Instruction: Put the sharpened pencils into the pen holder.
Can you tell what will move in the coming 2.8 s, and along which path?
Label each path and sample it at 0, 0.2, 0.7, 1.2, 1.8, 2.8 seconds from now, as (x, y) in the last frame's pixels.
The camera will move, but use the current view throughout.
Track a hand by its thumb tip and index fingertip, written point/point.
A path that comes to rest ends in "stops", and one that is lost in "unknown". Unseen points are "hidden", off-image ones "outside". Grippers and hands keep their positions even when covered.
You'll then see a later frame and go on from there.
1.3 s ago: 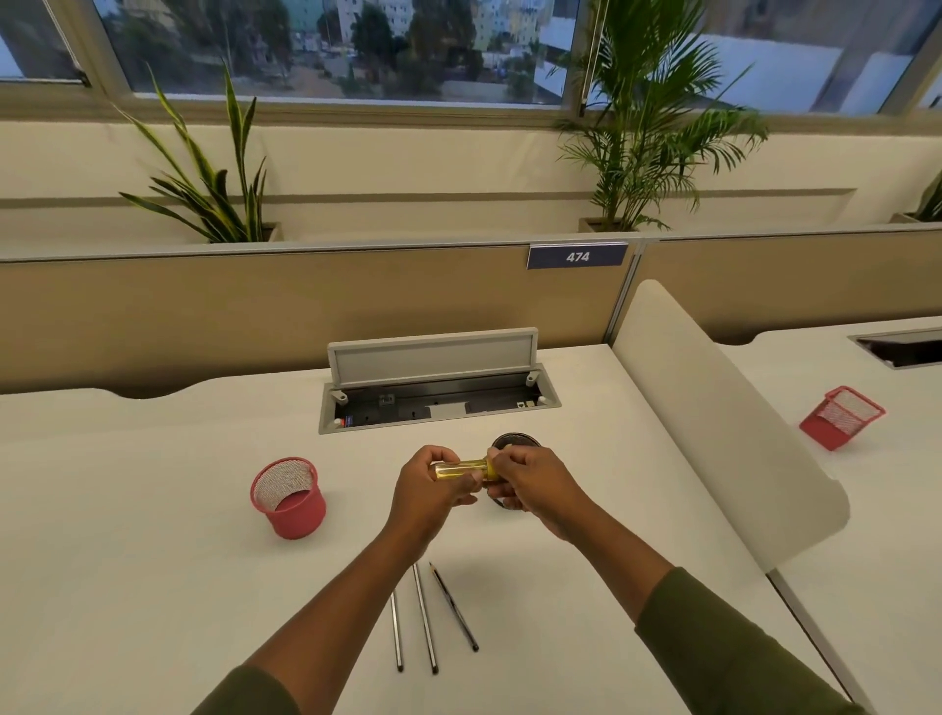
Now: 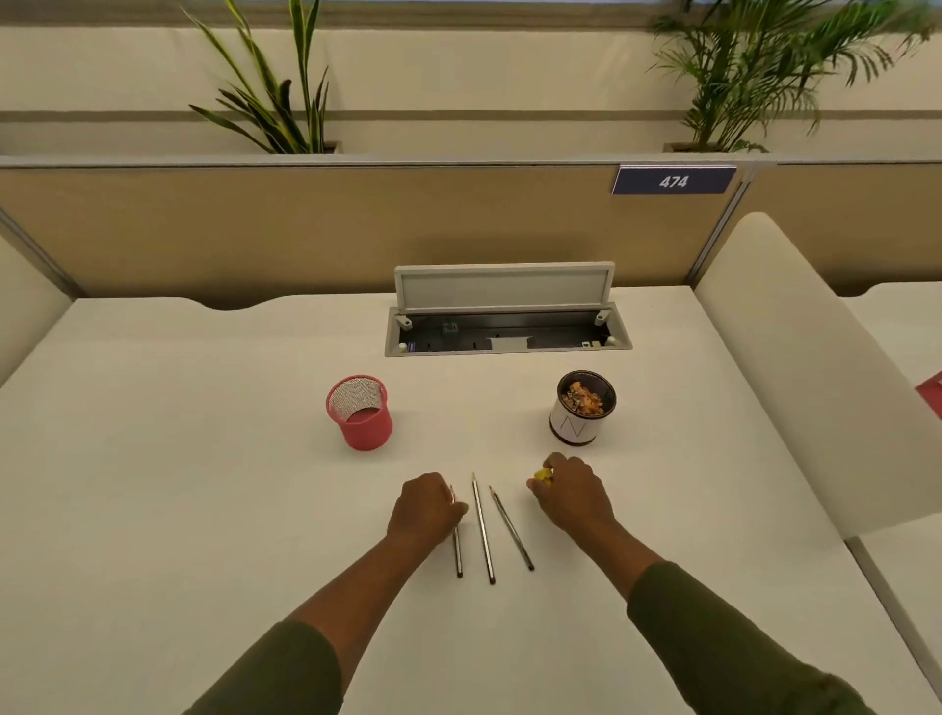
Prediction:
yellow pencil sharpener: (543, 475) (539, 482) (547, 492) (555, 501) (555, 501) hidden
black and silver pencil: (456, 534) (456, 534) (451, 529) (432, 511) (358, 408) (347, 400)
black and silver pencil: (483, 528) (483, 528) (483, 528) (483, 528) (477, 513) (354, 395)
black and silver pencil: (511, 528) (511, 528) (511, 528) (506, 515) (479, 503) (357, 395)
left hand: (464, 504)/(450, 504) (471, 509)/(444, 507) (448, 515)/(436, 511) (426, 500)/(423, 501) (351, 386)/(348, 381) (333, 372)/(342, 377)
right hand: (531, 477)/(548, 471) (526, 486)/(546, 480) (510, 490)/(521, 484) (504, 505)/(503, 503) (466, 473)/(468, 475) (352, 382)/(358, 378)

